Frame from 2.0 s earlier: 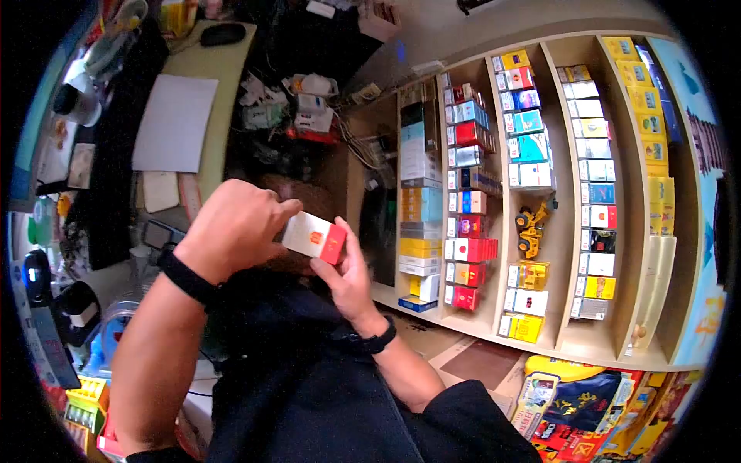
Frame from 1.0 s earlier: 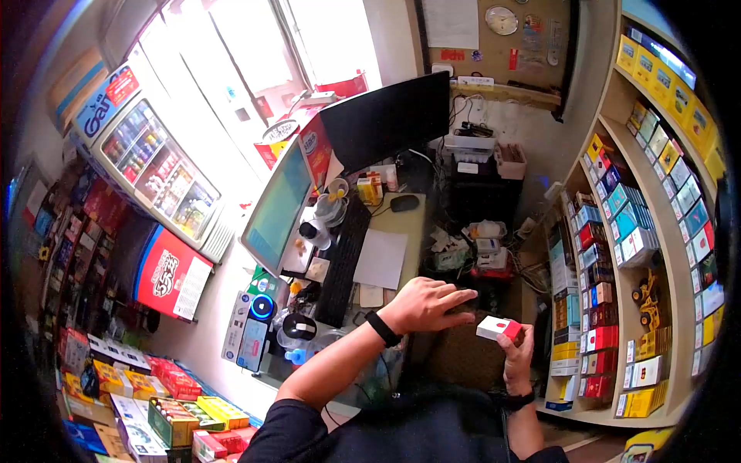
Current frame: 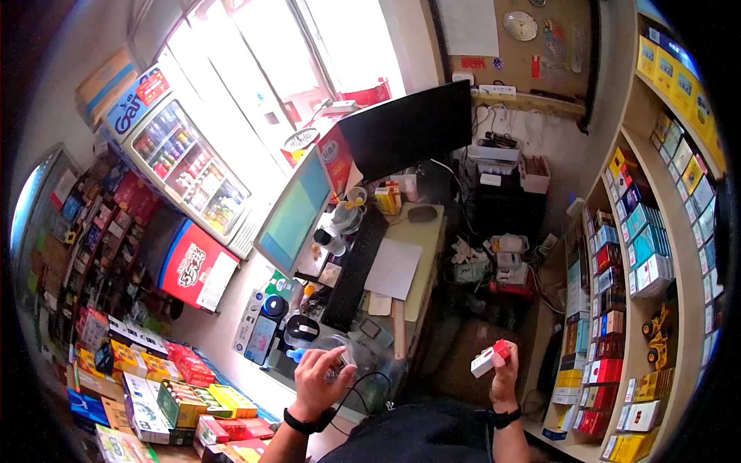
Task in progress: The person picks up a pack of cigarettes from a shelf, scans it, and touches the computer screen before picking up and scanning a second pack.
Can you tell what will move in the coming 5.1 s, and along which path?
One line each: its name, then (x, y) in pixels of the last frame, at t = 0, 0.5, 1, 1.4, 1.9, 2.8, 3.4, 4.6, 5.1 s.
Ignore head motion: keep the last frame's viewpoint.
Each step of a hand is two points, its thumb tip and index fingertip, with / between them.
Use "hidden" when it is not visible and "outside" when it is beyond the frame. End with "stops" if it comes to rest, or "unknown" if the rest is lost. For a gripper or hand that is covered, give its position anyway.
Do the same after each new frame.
red and white cigarette pack: (490, 358) (490, 359) (484, 356) (482, 356) (481, 356) (479, 357) (483, 362) (473, 359) (480, 362)
right hand: (494, 354)/(498, 345) (493, 351)/(494, 342) (488, 347)/(487, 341) (487, 345)/(485, 340) (486, 346)/(484, 341) (484, 347)/(482, 343) (485, 351)/(482, 349) (474, 347)/(471, 349) (481, 349)/(478, 349)

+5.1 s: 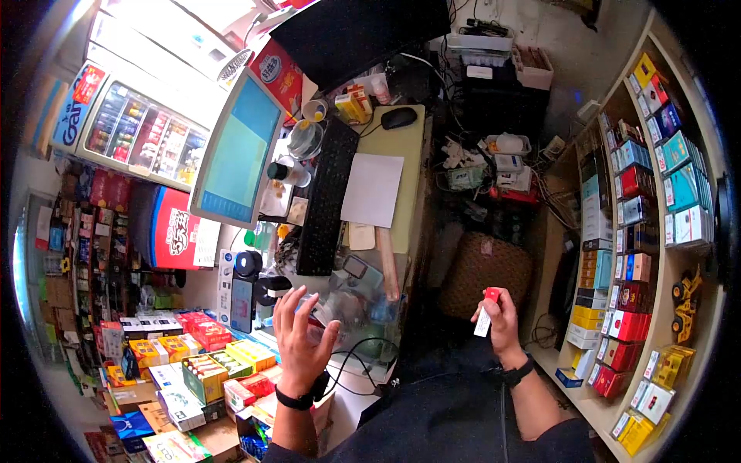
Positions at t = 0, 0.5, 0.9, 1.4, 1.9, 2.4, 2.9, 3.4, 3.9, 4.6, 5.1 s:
left hand: (334, 324)/(315, 299) (168, 190)/(161, 151) (277, 174)/(255, 145) (279, 177)/(248, 141) (281, 177)/(249, 143) (280, 177)/(247, 145) (281, 179)/(248, 147) (283, 178)/(251, 148) (289, 171)/(255, 140) (296, 172)/(261, 141) (424, 319)/(429, 247)

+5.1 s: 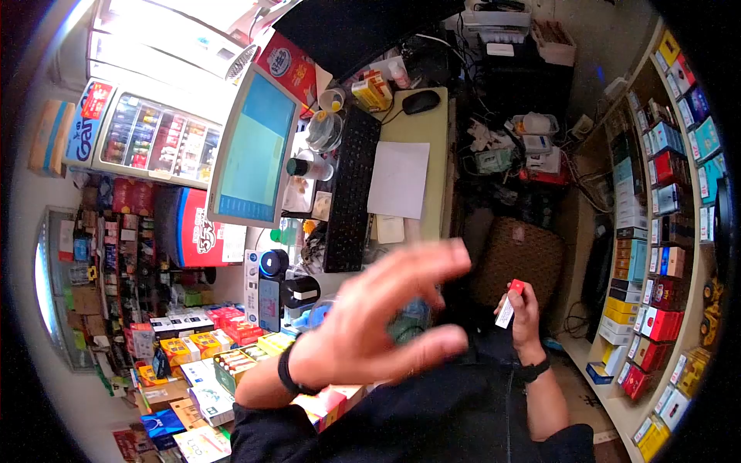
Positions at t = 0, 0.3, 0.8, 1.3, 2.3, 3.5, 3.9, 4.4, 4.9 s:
red and white cigarette pack: (509, 304) (510, 302) (507, 299) (503, 298) (573, 292) (640, 322) stops
left hand: (456, 340)/(462, 259) (404, 330)/(394, 286) (377, 325)/(356, 294) (373, 323)/(359, 297) (360, 321)/(352, 303) stops
right hand: (514, 289)/(508, 287) (513, 287)/(508, 286) (510, 285)/(506, 283) (505, 284)/(502, 281) (581, 281)/(583, 262) (651, 313)/(670, 322) stops

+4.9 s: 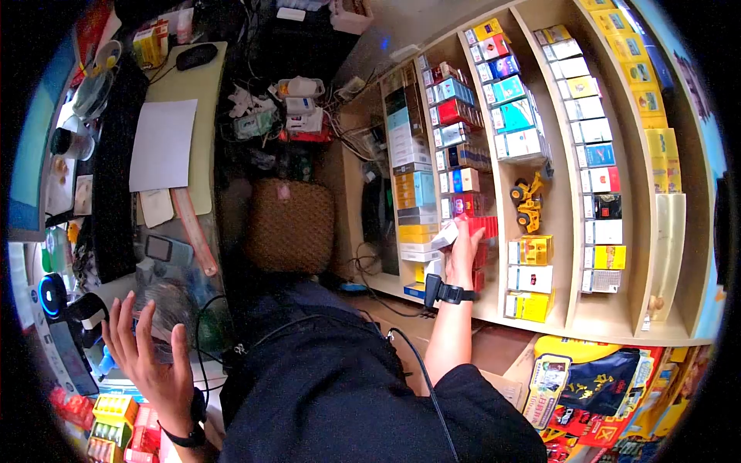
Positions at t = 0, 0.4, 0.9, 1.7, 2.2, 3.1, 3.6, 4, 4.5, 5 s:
red and white cigarette pack: (449, 233) (449, 233) (456, 240) (468, 232) (470, 230) (475, 229) (468, 230) stops
long pinkish ruler: (195, 233) (195, 233) (195, 233) (195, 233) (195, 233) (195, 233) (195, 233) (195, 233) (195, 233) (173, 203)
right hand: (459, 220)/(481, 227) (459, 219)/(481, 225) (472, 237)/(464, 216) (468, 234)/(484, 229) (470, 231)/(490, 226) (474, 232)/(494, 226) (432, 217)/(442, 208) (224, 210)/(232, 187) (200, 212)/(209, 200) (179, 199)/(185, 192)

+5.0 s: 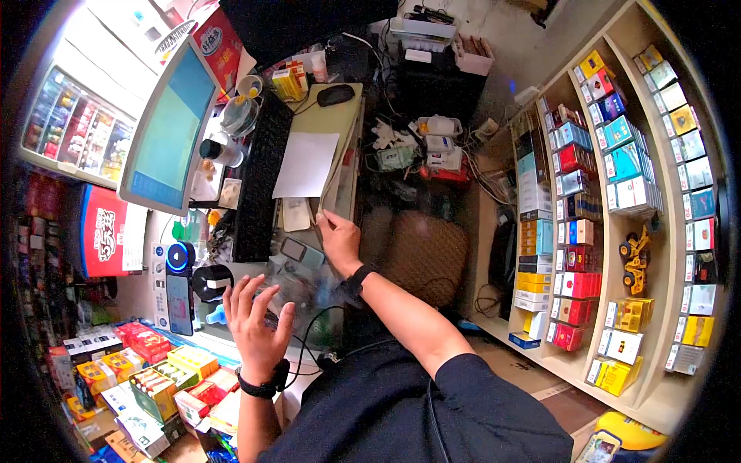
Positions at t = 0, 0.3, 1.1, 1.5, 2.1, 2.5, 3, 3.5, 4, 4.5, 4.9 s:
long pinkish ruler: (313, 216) (297, 223) (294, 222) (293, 223) (300, 228) (313, 237) (331, 255) (327, 196) (334, 199) stops
right hand: (318, 215)/(325, 210) (310, 211)/(317, 207) (303, 212)/(311, 209) (303, 214)/(312, 209) (309, 219)/(321, 214) (326, 251)/(337, 243) (353, 281)/(354, 283) (345, 233)/(343, 239) (337, 233)/(348, 239) (420, 273)/(427, 275) (442, 303)/(448, 306)

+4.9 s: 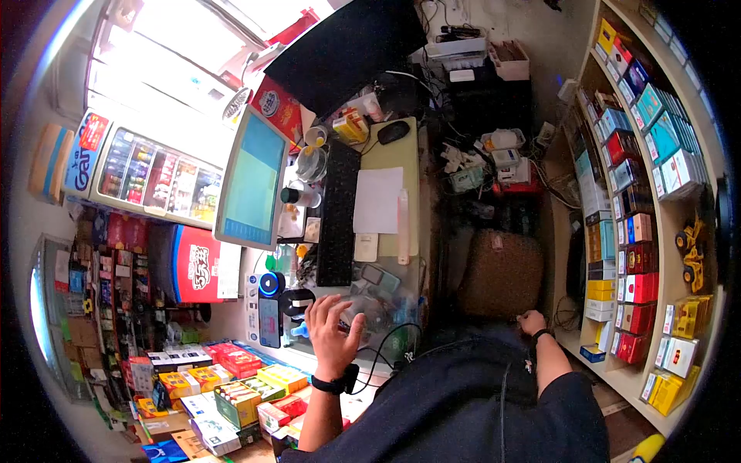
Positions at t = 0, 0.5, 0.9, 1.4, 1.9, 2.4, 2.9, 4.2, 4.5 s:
left hand: (361, 316)/(349, 305) (364, 318)/(346, 297) (386, 301)/(353, 243) (351, 165)/(319, 129) (318, 181)/(291, 164) (310, 185)/(285, 169) (314, 185)/(289, 168) (356, 173)/(327, 139) (419, 262)/(394, 182)

